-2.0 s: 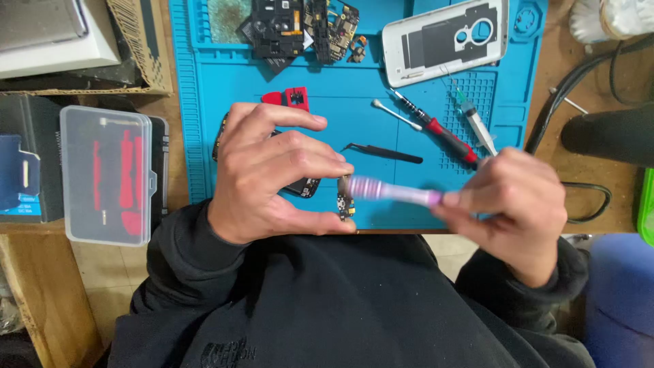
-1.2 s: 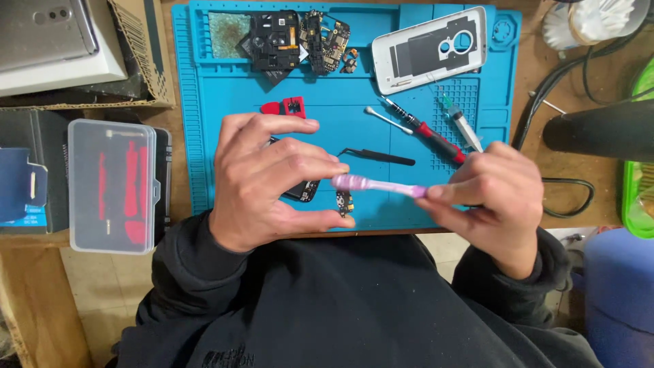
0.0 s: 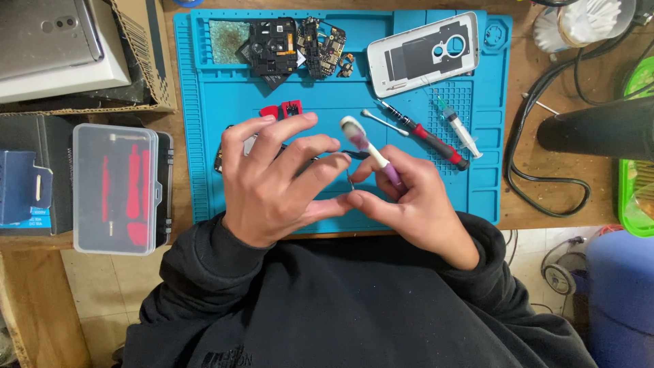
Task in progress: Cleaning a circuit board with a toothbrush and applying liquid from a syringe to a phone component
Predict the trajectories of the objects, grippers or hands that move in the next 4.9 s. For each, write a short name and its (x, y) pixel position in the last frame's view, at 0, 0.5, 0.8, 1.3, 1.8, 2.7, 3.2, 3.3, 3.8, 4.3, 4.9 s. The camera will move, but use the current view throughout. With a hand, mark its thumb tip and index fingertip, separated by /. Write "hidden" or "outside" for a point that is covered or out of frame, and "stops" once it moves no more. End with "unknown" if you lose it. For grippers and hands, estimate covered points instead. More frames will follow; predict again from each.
purple and white toothbrush: (381, 162) (382, 157) (392, 160) (440, 164) (438, 171) (453, 171) (442, 159) (421, 168) (414, 185) (415, 169) (412, 182)
small narrow circuit board: (349, 179) (368, 199) (362, 193) (349, 187) (339, 181) (339, 178) (341, 176) (341, 176) (343, 178) (346, 186) (344, 186)
left hand: (367, 186)/(334, 167) (382, 224)/(367, 171) (374, 218)/(359, 168) (359, 219)/(345, 162) (352, 209)/(333, 157) (351, 208)/(336, 155) (352, 206)/(336, 152) (352, 203)/(337, 152) (352, 206)/(340, 152) (353, 213)/(343, 161) (349, 215)/(343, 160)
right hand: (348, 195)/(362, 183) (374, 197)/(358, 202) (375, 198)/(366, 199) (413, 189)/(413, 200) (403, 183)/(395, 196) (414, 169)/(430, 200) (455, 173)/(422, 164) (441, 175)/(416, 160) (427, 192)/(415, 179) (436, 173)/(423, 169) (432, 186)/(415, 179)

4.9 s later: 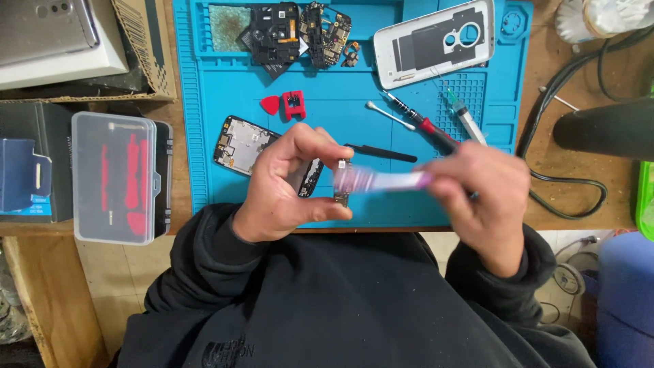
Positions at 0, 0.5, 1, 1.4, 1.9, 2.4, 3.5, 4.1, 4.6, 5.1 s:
purple and white toothbrush: (415, 181) (423, 164) (425, 171) (413, 173) (405, 191) (404, 189) (411, 173) (408, 179) (406, 188) (408, 181)
right hand: (435, 186)/(419, 177) (444, 167)/(429, 165) (450, 179)/(431, 169) (433, 178)/(418, 168) (422, 191)/(408, 182) (417, 183)/(405, 178) (430, 180)/(416, 166) (425, 182)/(412, 171) (421, 187)/(408, 184) (423, 182)/(411, 177)

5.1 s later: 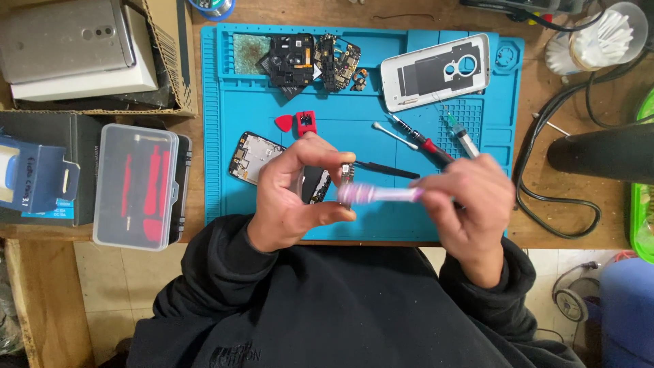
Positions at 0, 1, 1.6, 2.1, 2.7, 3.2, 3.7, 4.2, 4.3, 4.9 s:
purple and white toothbrush: (413, 194) (418, 179) (421, 179) (417, 181) (395, 208) (399, 200) (395, 203) (393, 202) (391, 203) (414, 178)
right hand: (427, 195)/(415, 192) (435, 181)/(421, 176) (437, 182)/(422, 175) (431, 185)/(415, 175) (403, 206)/(398, 203) (410, 197)/(396, 199) (405, 201)/(392, 202) (402, 198)/(387, 201) (401, 199)/(384, 201) (427, 181)/(418, 180)

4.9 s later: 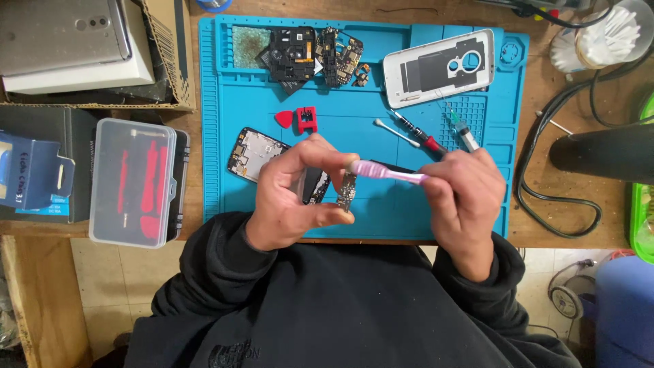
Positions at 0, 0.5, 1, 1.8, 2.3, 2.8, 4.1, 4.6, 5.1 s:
purple and white toothbrush: (417, 178) (424, 182) (413, 201) (408, 201) (401, 203) (400, 197) (399, 201) (399, 202) (429, 187)
small narrow circuit board: (347, 189) (351, 205) (349, 200) (347, 191) (349, 193) (355, 198) (354, 195) (352, 197) (346, 191)
left hand: (350, 218)/(349, 161) (354, 238)/(357, 181) (354, 231)/(355, 175) (357, 218)/(341, 169) (361, 224)/(352, 170) (363, 228)/(354, 175) (364, 225)/(357, 170) (361, 227)/(353, 172) (356, 229)/(347, 167)
right hand: (430, 182)/(421, 180) (440, 182)/(424, 181) (425, 194)/(417, 200) (419, 195)/(413, 203) (408, 200)/(399, 203) (408, 192)/(393, 198) (389, 218)/(384, 203) (392, 220)/(385, 203) (438, 198)/(414, 179)

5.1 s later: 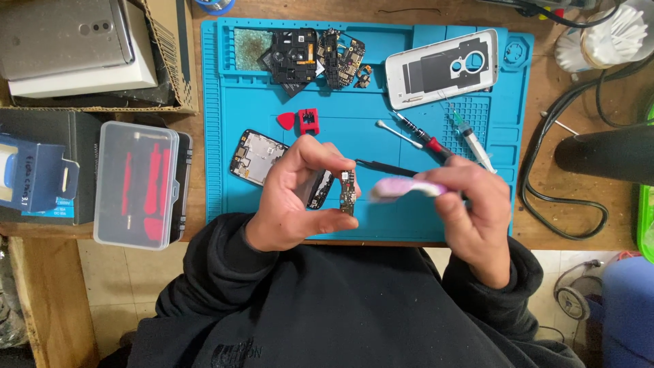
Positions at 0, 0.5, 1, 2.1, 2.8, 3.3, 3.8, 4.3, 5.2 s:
purple and white toothbrush: (431, 188) (404, 210) (420, 186) (414, 195) (422, 185) (408, 204) (419, 195) (410, 209) (411, 198)
small narrow circuit board: (347, 192) (346, 195) (352, 206) (347, 201) (349, 202) (351, 200) (357, 209) (348, 194) (355, 215)
left hand: (358, 230)/(349, 168) (353, 230)/(347, 173) (356, 241)/(355, 180) (353, 238)/(352, 176) (354, 236)/(354, 174) (362, 231)/(357, 176) (364, 242)/(364, 182) (358, 225)/(352, 169) (360, 248)/(361, 188)
right hand: (440, 199)/(416, 180) (405, 214)/(395, 208) (419, 196)/(408, 179) (411, 201)/(405, 190) (420, 194)/(412, 182) (403, 213)/(398, 198) (419, 206)/(409, 190) (407, 220)/(403, 204) (413, 208)/(402, 193)

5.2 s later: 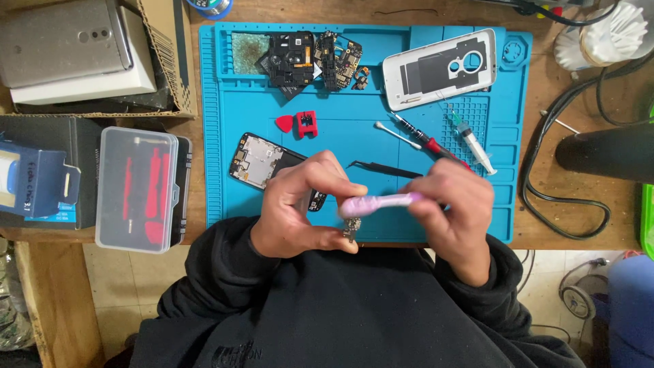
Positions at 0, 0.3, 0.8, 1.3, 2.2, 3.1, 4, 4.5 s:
purple and white toothbrush: (409, 199) (403, 216) (408, 208) (403, 215) (418, 189) (410, 203) (421, 190) (409, 213)
small narrow circuit board: (352, 218) (349, 206) stops
left hand: (357, 250)/(358, 191) (356, 232)/(353, 183) (358, 232)/(351, 175) (351, 233)/(351, 178) (354, 237)/(352, 178) (360, 232)/(352, 172) (358, 235)/(352, 174) (362, 231)/(353, 179)
right hand: (410, 210)/(400, 194) (407, 220)/(398, 209) (406, 218)/(402, 206) (398, 222)/(397, 211) (417, 198)/(413, 186) (405, 211)/(410, 203) (419, 197)/(417, 187) (400, 222)/(407, 208)

